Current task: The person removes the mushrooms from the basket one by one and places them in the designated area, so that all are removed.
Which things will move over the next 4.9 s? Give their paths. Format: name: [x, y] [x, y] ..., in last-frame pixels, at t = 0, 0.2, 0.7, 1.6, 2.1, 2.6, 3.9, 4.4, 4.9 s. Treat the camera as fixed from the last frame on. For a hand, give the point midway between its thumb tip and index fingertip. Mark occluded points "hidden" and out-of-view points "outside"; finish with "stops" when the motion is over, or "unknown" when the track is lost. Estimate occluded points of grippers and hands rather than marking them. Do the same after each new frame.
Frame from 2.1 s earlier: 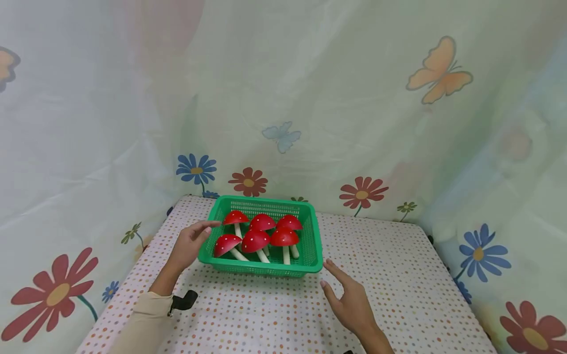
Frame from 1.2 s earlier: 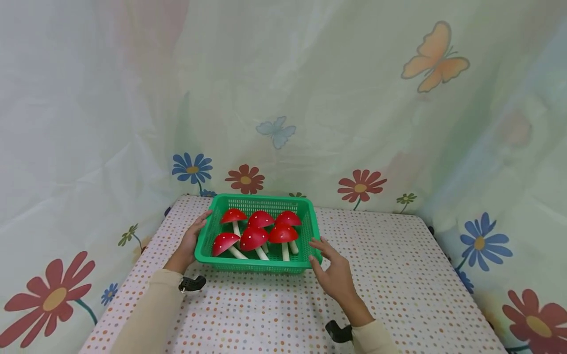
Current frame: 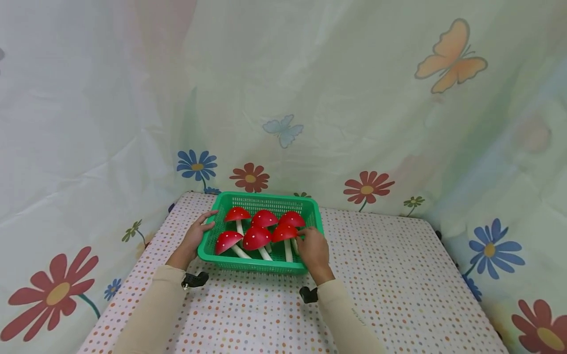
red-capped toy mushroom: [286, 238] [286, 237] [288, 230] [324, 212] [336, 216] [338, 225] stops
right hand: [310, 235] [309, 235] [314, 229] [351, 210] [361, 215] [363, 226] [284, 227] [283, 237] [278, 237]

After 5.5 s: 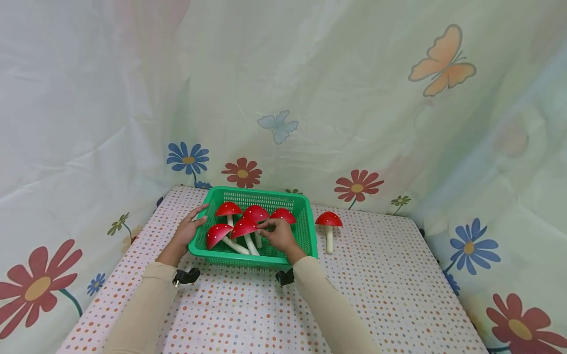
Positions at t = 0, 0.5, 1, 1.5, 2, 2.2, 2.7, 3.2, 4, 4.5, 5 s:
red-capped toy mushroom: [245, 233] [246, 233] [246, 233] [247, 231] [258, 223] [264, 217] [318, 209] [358, 218] [357, 232] stops
right hand: [269, 231] [272, 232] [270, 232] [273, 227] [283, 215] [291, 210] [346, 206] [387, 221] [386, 234] [389, 238] [351, 212]

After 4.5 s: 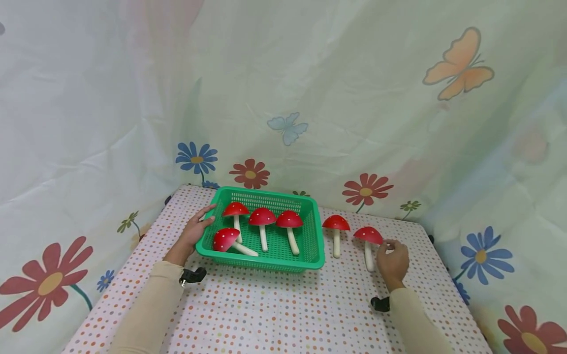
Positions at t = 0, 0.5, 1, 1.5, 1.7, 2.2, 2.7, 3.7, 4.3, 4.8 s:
red-capped toy mushroom: [230, 242] [230, 242] [230, 242] [230, 242] [230, 242] [228, 241] [228, 242] [236, 231] [241, 225] [242, 222]
right hand: [397, 244] [359, 216] [285, 217] [252, 231] [249, 235] [248, 238] [248, 237] [257, 223] [262, 218] [266, 215]

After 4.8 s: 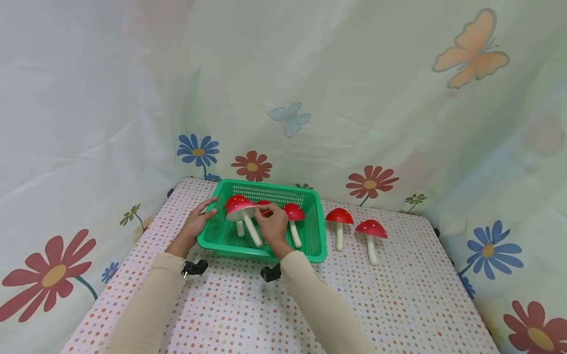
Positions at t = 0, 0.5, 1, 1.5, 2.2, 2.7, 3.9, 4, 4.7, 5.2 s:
red-capped toy mushroom: [243, 215] [258, 211] [302, 216] [325, 231] [348, 247] [345, 254] [338, 263] stops
right hand: [268, 208] [284, 204] [328, 210] [352, 227] [376, 246] [370, 252] [362, 265] [363, 265] [348, 226] [315, 213]

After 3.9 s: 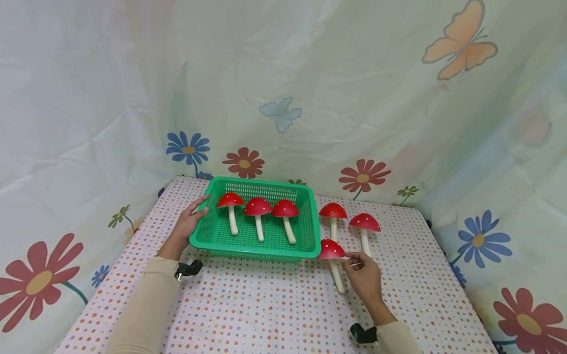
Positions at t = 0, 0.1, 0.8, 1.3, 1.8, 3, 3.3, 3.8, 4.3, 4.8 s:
right hand: [356, 259] [357, 259] [341, 220] [308, 208] [298, 208] [300, 212] [300, 216] [301, 214] [300, 216] [304, 212]

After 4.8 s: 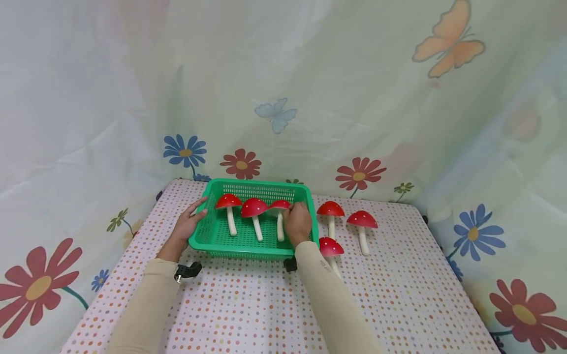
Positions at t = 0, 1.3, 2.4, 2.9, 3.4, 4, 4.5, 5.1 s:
red-capped toy mushroom: [280, 213] [279, 220] [370, 253] [367, 264] [364, 268] [358, 270] stops
right hand: [301, 211] [305, 217] [400, 255] [394, 266] [391, 272] [372, 240] [298, 200] [281, 193]

